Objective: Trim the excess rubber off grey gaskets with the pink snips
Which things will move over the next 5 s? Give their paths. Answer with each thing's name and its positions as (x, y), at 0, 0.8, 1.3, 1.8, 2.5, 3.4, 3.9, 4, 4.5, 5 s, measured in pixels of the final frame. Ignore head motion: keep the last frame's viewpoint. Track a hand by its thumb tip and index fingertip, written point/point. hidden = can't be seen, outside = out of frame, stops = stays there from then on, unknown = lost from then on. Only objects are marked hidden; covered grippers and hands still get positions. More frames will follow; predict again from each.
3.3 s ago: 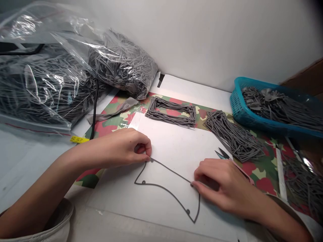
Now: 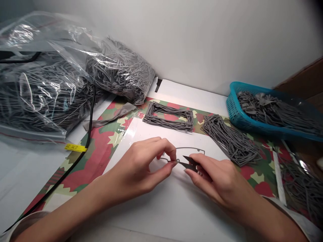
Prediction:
pink thread snips: (199, 168) (197, 168) (198, 168) (197, 168) (197, 167) (197, 167) (197, 168) (197, 167) (205, 151) hidden
left hand: (167, 160)/(173, 163) (168, 161)/(174, 166) (173, 161)/(173, 163) (176, 159)/(174, 161) (177, 159)/(173, 160) (178, 159)/(174, 162) (180, 159)/(175, 162) (179, 158)/(175, 161) (175, 156)/(173, 158) (161, 144)/(163, 147)
right hand: (189, 170)/(187, 167) (189, 170)/(187, 172) (191, 171)/(188, 169) (191, 169)/(186, 166) (192, 168)/(188, 166) (192, 168)/(188, 166) (192, 167)/(188, 167) (193, 166)/(189, 166) (197, 151)/(201, 155) (195, 153)/(196, 150)

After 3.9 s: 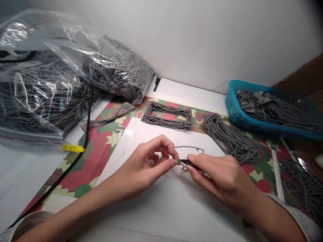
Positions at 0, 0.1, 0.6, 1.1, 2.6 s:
grey rubber gasket: (184, 155) (184, 155) (184, 157) (179, 155) (168, 106)
pink thread snips: (196, 167) (196, 166) (204, 150) hidden hidden
left hand: (178, 158)/(173, 161) (178, 158)/(173, 160) (173, 155)/(171, 158) (159, 144)/(162, 146) (153, 104)/(148, 98)
right hand: (190, 166)/(187, 166) (191, 165)/(187, 165) (196, 150)/(200, 154) (194, 153)/(195, 149) (181, 105)/(181, 102)

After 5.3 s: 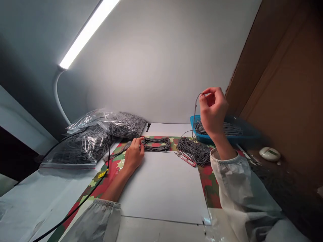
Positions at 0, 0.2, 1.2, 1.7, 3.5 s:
grey rubber gasket: hidden hidden (173, 155) (168, 154) (169, 163)
grey rubber gasket: (195, 121) (200, 119) (171, 132) (180, 126) (185, 130)
left hand: (146, 143)/(143, 139) (147, 143)/(144, 139) (171, 156)/(170, 152) (167, 153)/(166, 147) (165, 155)/(163, 151)
right hand: (203, 95)/(201, 96) (207, 93)/(206, 93) (172, 114)/(173, 116) (192, 106)/(192, 105) (187, 117)/(190, 119)

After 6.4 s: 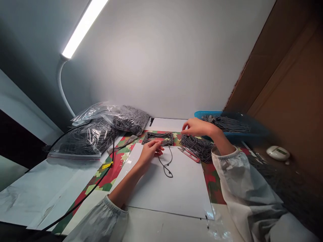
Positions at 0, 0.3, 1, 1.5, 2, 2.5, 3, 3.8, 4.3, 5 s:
grey rubber gasket: (166, 161) (166, 161) (164, 161) (162, 161) (158, 167) (161, 176) (159, 170) (160, 173) (161, 159) (161, 165)
left hand: (161, 141)/(162, 140) (161, 141)/(162, 140) (161, 142)/(160, 140) (158, 141)/(156, 139) (146, 157)/(141, 166) (142, 155)/(143, 160) (143, 163)/(145, 168) (143, 166)/(146, 170) (134, 164)/(139, 165) (140, 163)/(146, 161)
right hand: (181, 135)/(183, 134) (167, 148)/(170, 146) (164, 150)/(166, 146) (161, 167)/(162, 161) (174, 153)/(181, 160) (181, 165)/(181, 171) (179, 169)/(179, 177) (181, 165)/(178, 164) (183, 163)/(178, 165) (182, 168)/(179, 167)

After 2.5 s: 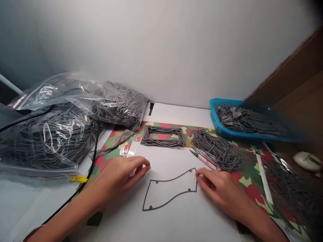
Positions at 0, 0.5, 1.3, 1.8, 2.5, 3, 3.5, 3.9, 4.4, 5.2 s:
grey rubber gasket: (171, 190) (170, 186) (172, 188) (176, 175) (172, 178) (173, 178) stops
left hand: (144, 164)/(145, 168) (147, 177)/(150, 182) (147, 179)/(150, 181) (136, 185)/(144, 187) (143, 177)/(150, 172) (145, 179)/(154, 170) (147, 177)/(153, 172) (146, 178)/(154, 172) (145, 179)/(152, 172) (146, 180)/(155, 172)
right hand: (198, 176)/(196, 182) (199, 186)/(197, 196) (198, 177)/(193, 173) (211, 186)/(203, 187) (200, 182)/(196, 181) (196, 180)/(192, 176) (192, 185)/(192, 177) (197, 179)/(195, 180) (197, 189)/(196, 192) (198, 177)/(193, 179)

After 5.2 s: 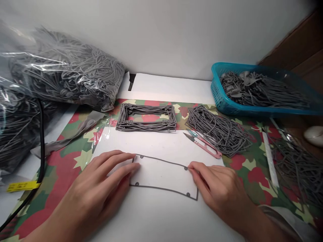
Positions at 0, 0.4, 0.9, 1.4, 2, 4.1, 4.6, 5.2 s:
pink thread snips: (203, 144) (203, 144) (203, 144) (201, 143) (210, 153) hidden hidden (206, 189)
grey rubber gasket: (165, 175) (167, 182) (168, 185) (169, 187) (169, 187) (163, 182) stops
left hand: (126, 178)/(138, 167) (176, 186)/(183, 185) (170, 190)/(179, 196) (164, 189)/(170, 201) (164, 189)/(169, 199) (159, 178)/(166, 188) stops
right hand: (196, 170)/(189, 171) (193, 192)/(187, 197) (191, 199)/(186, 204) (209, 153)/(207, 149) (215, 164)/(216, 169) unknown

